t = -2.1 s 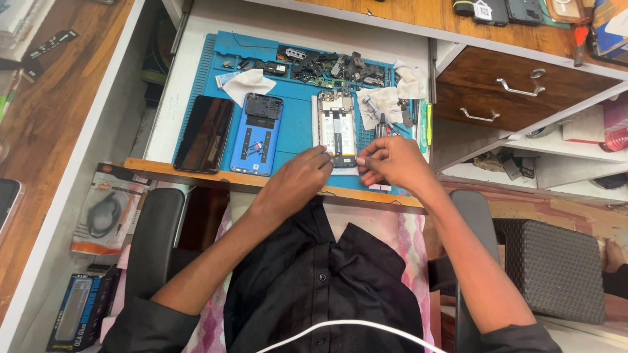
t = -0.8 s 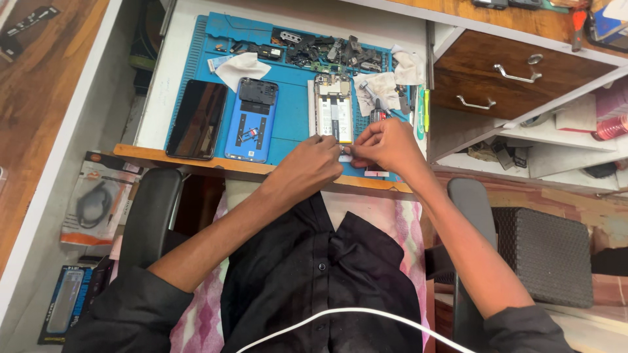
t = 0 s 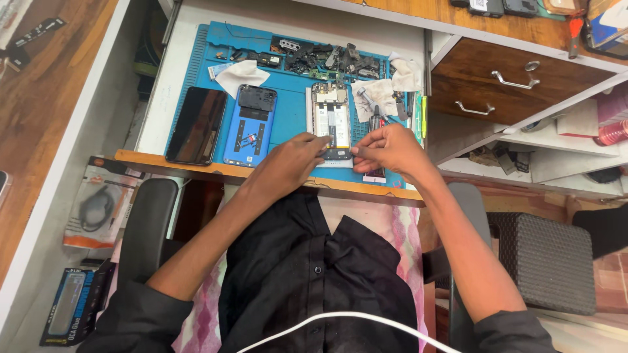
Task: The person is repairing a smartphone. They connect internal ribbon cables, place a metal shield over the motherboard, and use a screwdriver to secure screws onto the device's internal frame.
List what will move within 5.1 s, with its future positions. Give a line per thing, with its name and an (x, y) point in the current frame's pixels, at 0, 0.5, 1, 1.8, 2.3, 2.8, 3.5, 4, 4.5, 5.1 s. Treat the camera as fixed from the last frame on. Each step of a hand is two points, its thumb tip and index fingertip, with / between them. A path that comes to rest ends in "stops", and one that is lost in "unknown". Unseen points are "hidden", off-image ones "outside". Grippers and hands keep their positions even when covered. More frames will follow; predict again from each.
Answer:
black motherboard shield: (257, 99) (257, 99) (257, 99) (257, 99) (257, 99) (257, 99) (257, 99) (257, 99) (254, 92) (303, 70)
left hand: (320, 160)/(328, 141) (335, 166)/(343, 151) (350, 169)/(347, 145) (341, 169)/(341, 144) (356, 182)/(345, 145) (359, 176)/(348, 147) (347, 175)/(347, 156) (348, 179)/(340, 152) (348, 188)/(340, 151) (337, 176)/(340, 155)
right hand: (354, 150)/(356, 152) (356, 132)/(355, 135) outside unknown

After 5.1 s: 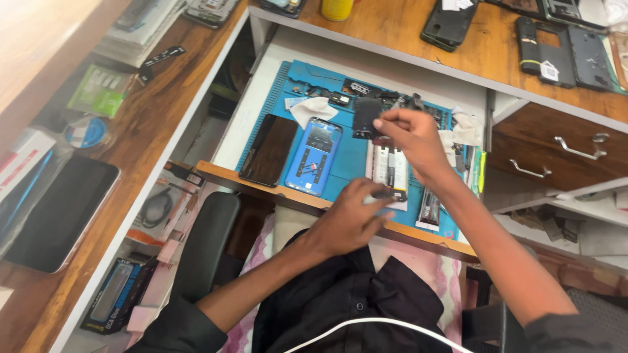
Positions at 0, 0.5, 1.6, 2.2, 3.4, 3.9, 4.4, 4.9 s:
black motherboard shield: (368, 118) (383, 164) (387, 141) (385, 143) (383, 150) (383, 156) (390, 151) (390, 155)
left hand: (387, 219)/(392, 200) (368, 165)/(368, 168) (366, 168)/(375, 156) (369, 162)/(369, 150) (375, 181)/(368, 156) (368, 177)/(367, 157) (378, 151)/(363, 129) (377, 158)/(380, 154)
right hand: (378, 126)/(377, 121) (401, 166)/(400, 136) (395, 157)/(394, 129) (389, 160)/(388, 136) (392, 153)/(397, 137) (393, 155)/(402, 156) (400, 157)/(401, 146) (396, 152)/(390, 152)

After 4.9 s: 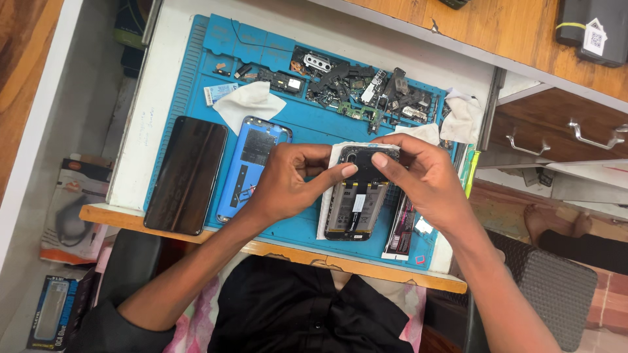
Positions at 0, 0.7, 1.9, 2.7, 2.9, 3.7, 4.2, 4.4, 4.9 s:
opened smartphone with exposed battery: (357, 193) (356, 193) (359, 191) (352, 187) (348, 187) (346, 201) (349, 205) (349, 201) (352, 196)
black motherboard shield: (368, 163) (364, 160) (368, 163) (355, 150) (352, 145) (349, 158) (353, 160) (353, 156) (358, 155)
left hand: (350, 170)/(356, 158) (344, 165)/(351, 158) (349, 172)/(355, 154) (340, 153)/(344, 150) (336, 148)/(340, 147) (342, 167)/(342, 157) (346, 172)/(344, 161) (346, 169)/(346, 155) (348, 166)/(348, 151)
right hand: (377, 160)/(370, 151) (389, 166)/(374, 144) (391, 157)/(380, 145) (385, 151)/(368, 141) (383, 153)/(366, 148) (369, 166)/(363, 157) (361, 174)/(357, 157) (371, 163)/(363, 156) (382, 154)/(372, 156)

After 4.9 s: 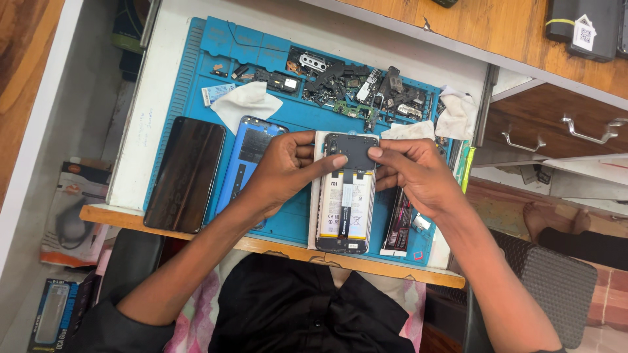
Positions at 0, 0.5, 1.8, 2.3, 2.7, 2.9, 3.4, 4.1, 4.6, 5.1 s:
opened smartphone with exposed battery: (346, 193) (350, 189) (357, 199) (339, 210) stops
black motherboard shield: (351, 152) (356, 148) (363, 159) (345, 167) stops
silver precision screwdriver: hidden hidden hidden (435, 153) (445, 128) (351, 147) (281, 171) (276, 167) (270, 174) (275, 166)
left hand: (342, 163)/(342, 149) (334, 151)/(346, 145) (343, 155)/(346, 127) (294, 133)/(294, 114) (218, 171)/(214, 158) (217, 181)/(217, 168) (239, 217)/(227, 195) (237, 206)/(227, 193) (239, 207)/(231, 191) (240, 206)/(232, 191)
right hand: (376, 152)/(366, 154) (380, 148)/(370, 152) (371, 155)/(377, 143) (439, 170)/(440, 149) (439, 147)/(453, 116) (351, 170)/(368, 106) (276, 185)/(287, 130) (271, 177)/(287, 122) (268, 184)/(278, 130) (271, 174)/(289, 121)

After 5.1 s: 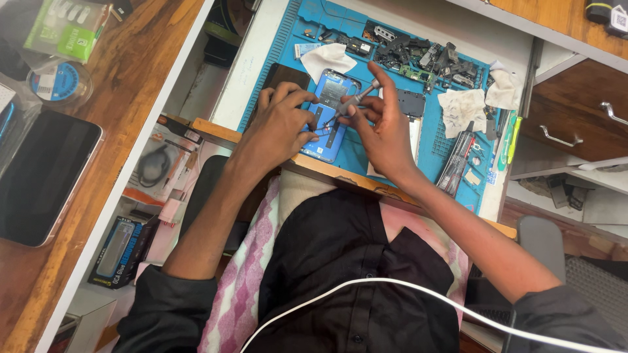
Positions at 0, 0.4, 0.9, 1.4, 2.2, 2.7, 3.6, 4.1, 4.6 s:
silver precision screwdriver: (354, 102) (361, 95) (367, 95) (372, 94) (374, 94) (377, 91) (374, 93) (381, 86) (380, 85)
left hand: (317, 142)/(312, 130) (316, 143)/(311, 130) (323, 134)/(323, 107) (343, 123)/(331, 113) (336, 121)/(330, 115) (321, 96)/(323, 91) (346, 112)/(339, 107) (341, 106)/(338, 99) (333, 106)/(339, 97)
right hand: (350, 109)/(372, 65) (360, 102)/(382, 61) (363, 102)/(386, 61) (369, 100)/(388, 66) (372, 97)/(390, 67) (375, 94)/(393, 67) (374, 93)/(388, 69) (380, 91)/(400, 59) (379, 90)/(398, 56)

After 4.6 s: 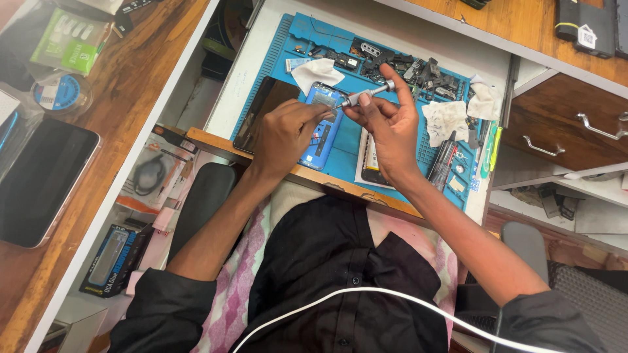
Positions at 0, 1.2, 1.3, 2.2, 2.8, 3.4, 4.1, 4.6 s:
silver precision screwdriver: (366, 94) (431, 105) (430, 110) (432, 115) (430, 114) (429, 112) (432, 112) (432, 107)
left hand: (320, 114)/(326, 106) (355, 128)/(363, 121) (366, 125)/(384, 108) (374, 132)/(387, 115) (380, 127)/(386, 117) (376, 132)/(389, 114) stops
right hand: (364, 99)/(382, 68) (429, 107)/(445, 87) (428, 112)/(447, 90) (429, 117)/(446, 93) (424, 118)/(444, 94) (422, 116)/(445, 89) (424, 117)/(447, 88) (418, 118)/(448, 78)

